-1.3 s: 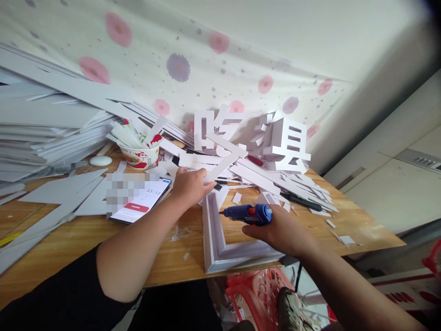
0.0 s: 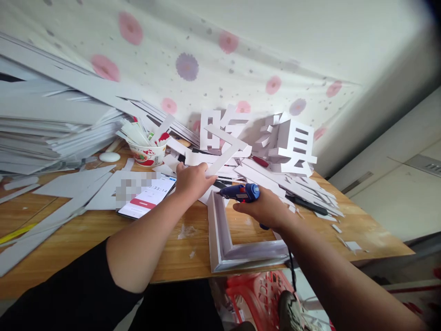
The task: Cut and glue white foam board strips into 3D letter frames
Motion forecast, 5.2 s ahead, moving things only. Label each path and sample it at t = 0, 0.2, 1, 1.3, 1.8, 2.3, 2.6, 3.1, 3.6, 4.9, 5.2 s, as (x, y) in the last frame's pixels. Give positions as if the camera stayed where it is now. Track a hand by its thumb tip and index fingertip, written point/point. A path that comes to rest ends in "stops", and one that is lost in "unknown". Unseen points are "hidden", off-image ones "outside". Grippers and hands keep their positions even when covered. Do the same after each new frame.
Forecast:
blue hot glue gun: (242, 192) (239, 188) (239, 195) (243, 205) (248, 220) (255, 238) (262, 253) (267, 265) (399, 271) (326, 223) (326, 224)
flat U-shaped foam board face panel: (223, 160) (222, 159) (223, 161) (224, 162) (224, 162) (224, 162) (224, 164) (225, 164) (225, 162) hidden (231, 168)
right hand: (237, 206)/(237, 200) (232, 202)/(235, 199) (235, 209)/(234, 206) (238, 219)/(242, 218) (244, 236)/(254, 237) (251, 255)/(266, 259) (260, 271)/(274, 280) (264, 281)/(280, 299) (376, 296)/(368, 288) (333, 224)/(326, 229) (338, 224)/(338, 228)

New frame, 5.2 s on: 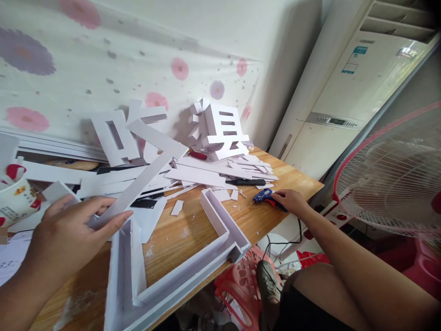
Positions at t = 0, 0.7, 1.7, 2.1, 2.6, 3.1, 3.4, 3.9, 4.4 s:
flat U-shaped foam board face panel: (136, 187) (186, 243) (191, 276) (188, 280) (184, 283) (182, 283) (181, 284) (183, 283) (183, 279)
left hand: (119, 212)/(121, 203) (167, 280)/(160, 262) (117, 220)/(117, 220) (121, 226)/(116, 221) (122, 228)/(117, 225) (121, 229)/(115, 227) (122, 229)/(115, 228) (121, 229)/(116, 226) (125, 227)/(117, 223)
right hand: (272, 194)/(274, 197) (221, 201)/(218, 179) (220, 221)/(223, 200) (224, 221)/(224, 201) (225, 224)/(219, 205) (225, 225)/(221, 211) (225, 224)/(221, 212) (227, 219)/(219, 216) (227, 223)/(221, 221)

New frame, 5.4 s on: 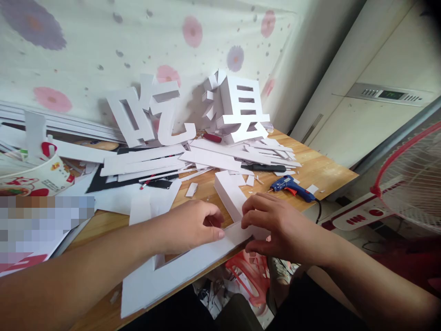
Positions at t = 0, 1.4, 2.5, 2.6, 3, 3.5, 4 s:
flat U-shaped foam board face panel: (196, 260) (199, 258) (206, 252) (200, 257) (187, 268) stops
left hand: (225, 233)/(224, 225) (231, 243)/(224, 237) (230, 241)/(224, 239) stops
right hand: (248, 244)/(244, 231) (256, 245)/(248, 229) (229, 193)/(217, 180) (229, 192)/(216, 181) (213, 178)/(216, 178) (218, 175)/(220, 172) (216, 173)/(219, 168)

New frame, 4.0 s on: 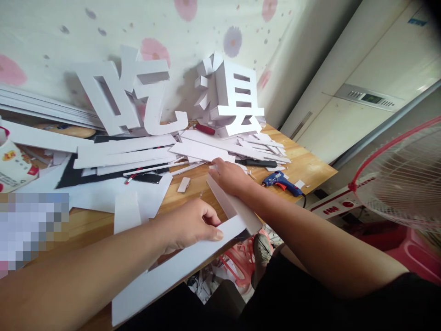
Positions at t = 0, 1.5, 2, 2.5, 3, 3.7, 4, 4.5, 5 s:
U-shaped foam letter frame with side walls: (220, 198) (220, 198) (220, 198) (220, 198) (220, 198) (189, 268) (190, 269) (198, 213) (213, 195)
flat U-shaped foam board face panel: (183, 263) (194, 259) (198, 259) (190, 261) (187, 262) (186, 263) (187, 266) (202, 241) (220, 220)
left hand: (225, 236)/(219, 235) (230, 238)/(219, 230) (232, 242)/(218, 232) (231, 241)/(216, 233) (229, 240)/(214, 236) (226, 241)/(214, 237) (227, 244)/(214, 244) (108, 269)/(82, 191) (181, 229)/(149, 187)
right hand: (210, 168)/(213, 163) (239, 232)/(231, 228) (250, 234)/(250, 241) (231, 247)/(223, 228) (229, 248)/(222, 232) (229, 250)/(218, 233) (227, 244)/(211, 235) (246, 215)/(242, 204) (251, 208)/(264, 185)

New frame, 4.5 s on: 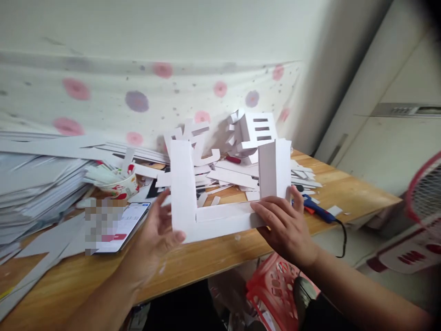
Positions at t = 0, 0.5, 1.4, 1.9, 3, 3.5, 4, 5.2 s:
U-shaped foam letter frame with side walls: (224, 215) (236, 203) (237, 210) (227, 216) (229, 223) (226, 199) (229, 198) (223, 213)
flat U-shaped foam board face panel: (224, 226) (235, 215) (236, 223) (227, 228) (229, 235) (226, 203) (229, 201) (223, 221)
left hand: (182, 223)/(171, 191) (212, 216)/(197, 192) (201, 206)/(202, 194) (198, 210)/(198, 193) (184, 191)/(179, 177) (194, 193)/(197, 188) (196, 195)/(200, 192) (209, 213)/(206, 201)
right hand: (257, 218)/(251, 207) (260, 213)/(263, 193) (279, 198)/(269, 183) (278, 205)/(280, 169) (268, 190)/(260, 170) (265, 183)/(260, 188) (266, 188)/(260, 190) (223, 233)/(229, 215)

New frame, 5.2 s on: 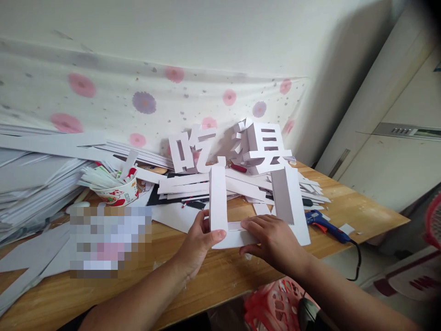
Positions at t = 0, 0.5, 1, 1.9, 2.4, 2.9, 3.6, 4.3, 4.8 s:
U-shaped foam letter frame with side walls: (238, 230) (238, 235) (261, 214) (265, 231) (258, 214) (247, 210) (245, 193) (241, 187) (228, 173)
flat U-shaped foam board face panel: (238, 239) (236, 242) (283, 215) (281, 239) (259, 213) (246, 205) (237, 196) (232, 189) (224, 177)
left hand: (225, 230)/(219, 215) (226, 239)/(215, 207) (266, 210)/(244, 166) (279, 214)/(262, 182) (264, 190)/(258, 172) (257, 187)/(250, 182) (243, 178)/(244, 170) (234, 168)/(236, 165) (213, 159)/(213, 159)
right hand: (238, 254)/(242, 232) (230, 257)/(229, 219) (277, 163)/(249, 194) (275, 186)/(278, 213) (256, 188)/(264, 208) (247, 210)/(255, 220) (243, 225)/(249, 228) (258, 208)/(266, 221) (269, 192)/(301, 164)

